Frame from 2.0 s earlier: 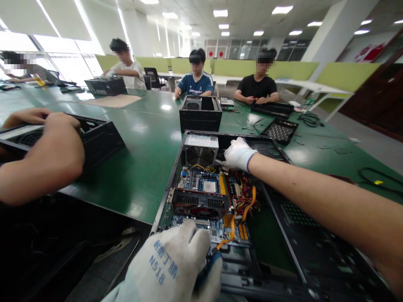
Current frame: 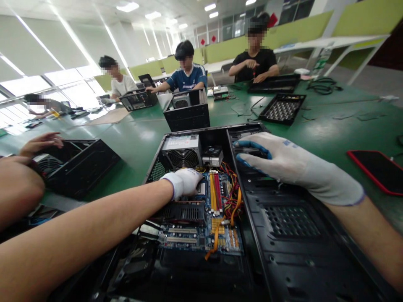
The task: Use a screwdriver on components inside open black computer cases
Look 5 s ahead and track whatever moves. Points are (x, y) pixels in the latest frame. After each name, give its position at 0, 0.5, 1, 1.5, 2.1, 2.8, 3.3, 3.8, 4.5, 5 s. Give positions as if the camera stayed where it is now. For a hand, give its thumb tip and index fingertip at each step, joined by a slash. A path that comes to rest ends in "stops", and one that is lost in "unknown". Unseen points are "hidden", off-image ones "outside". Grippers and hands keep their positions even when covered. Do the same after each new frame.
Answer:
black computer case with blue motherboard: (220, 218) (220, 218) (220, 218) (220, 218) (220, 218) (199, 208) (182, 200) (105, 178) (72, 167) (72, 167)
left hand: (196, 193)/(198, 184) (199, 193)/(201, 185) (200, 194)/(201, 185) (199, 196)/(202, 184) (204, 194)/(202, 180) (202, 184)/(204, 182) (163, 293)/(155, 268) (168, 227)/(171, 225) unknown

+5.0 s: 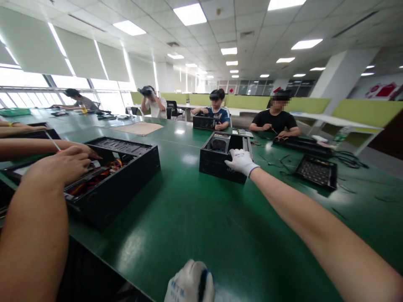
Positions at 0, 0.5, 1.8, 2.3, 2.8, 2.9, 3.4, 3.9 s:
black computer case with dark motherboard: (225, 156) (254, 204) outside outside outside outside outside outside
round black CPU cooler fan: hidden (241, 191) (241, 191) (249, 254) (291, 246) (291, 238) (283, 224) hidden
left hand: (206, 274)/(216, 272) (208, 272)/(207, 271) outside outside outside outside outside outside
right hand: (226, 160)/(230, 154) (260, 224)/(269, 219) outside (266, 282)/(264, 279) (307, 280)/(305, 274) (306, 266)/(303, 261) (286, 236)/(289, 231) (312, 241)/(306, 230)

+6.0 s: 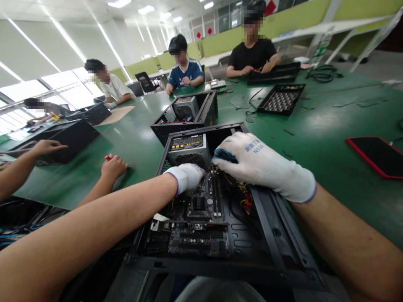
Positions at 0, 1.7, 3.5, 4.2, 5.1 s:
black computer case with dark motherboard: (214, 206) (206, 208) (54, 172) stops
black computer case with red graphics card: (186, 116) (186, 116) (184, 127) (184, 128) (202, 171)
right hand: (214, 162)/(219, 156) (262, 174)/(255, 152) (180, 132)/(191, 128) (180, 133)/(193, 128) (216, 211)/(234, 206)

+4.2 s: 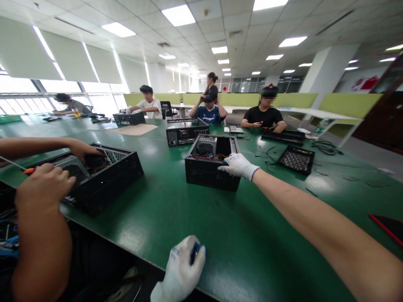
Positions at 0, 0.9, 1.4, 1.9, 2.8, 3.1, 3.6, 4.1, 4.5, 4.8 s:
black computer case with red graphics card: (213, 161) (249, 215) (276, 248) (281, 252) (279, 251) (283, 250) (285, 252) (284, 253) (281, 250) (279, 249)
round CPU cooler fan with blue label: hidden (242, 217) (242, 217) (242, 217) (258, 214) (264, 202) (267, 200) stops
green RAM stick: hidden (260, 232) (260, 232) (260, 232) (260, 232) (260, 232) (260, 232) (253, 229) (262, 232) (263, 233)
left hand: (201, 244)/(199, 250) (192, 247)/(190, 257) (261, 299)/outside (260, 297)/outside (261, 300)/outside (260, 296)/outside (260, 293)/outside (258, 292)/outside (260, 294)/outside (260, 296)/outside
right hand: (217, 167)/(227, 165) (283, 270)/(300, 268) outside (277, 265)/(278, 253) (266, 229)/(265, 225) (262, 209)/(263, 206) (261, 222)/(260, 216) (274, 246)/(270, 245) (267, 246)/(269, 244) (264, 250)/(267, 247)

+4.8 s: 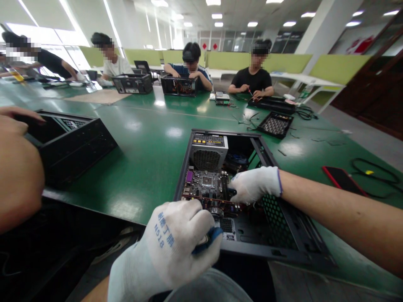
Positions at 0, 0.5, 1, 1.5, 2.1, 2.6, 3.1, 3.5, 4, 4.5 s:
left hand: (214, 231)/(204, 238) (216, 231)/(209, 233) (219, 182)/(216, 173) (207, 187)/(212, 176) stops
right hand: (231, 199)/(234, 197) (237, 163)/(234, 163) (242, 162)/(237, 161) (242, 167)/(238, 165) stops

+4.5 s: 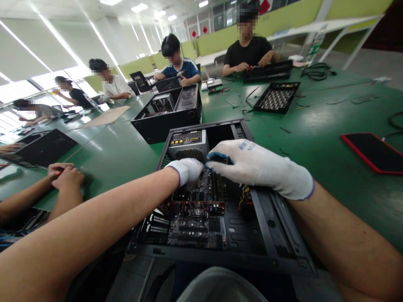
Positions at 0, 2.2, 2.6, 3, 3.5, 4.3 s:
black computer case with blue motherboard: (168, 114) (168, 114) (168, 114) (168, 114) (169, 117) (190, 151)
black computer case with red graphics card: (212, 200) (173, 186) (120, 182) (63, 174) stops
left hand: (198, 183)/(201, 176) (93, 177)/(94, 163) (145, 195)/(146, 189) (165, 206)/(166, 208) (168, 206)/(169, 207) (163, 209)/(163, 214)

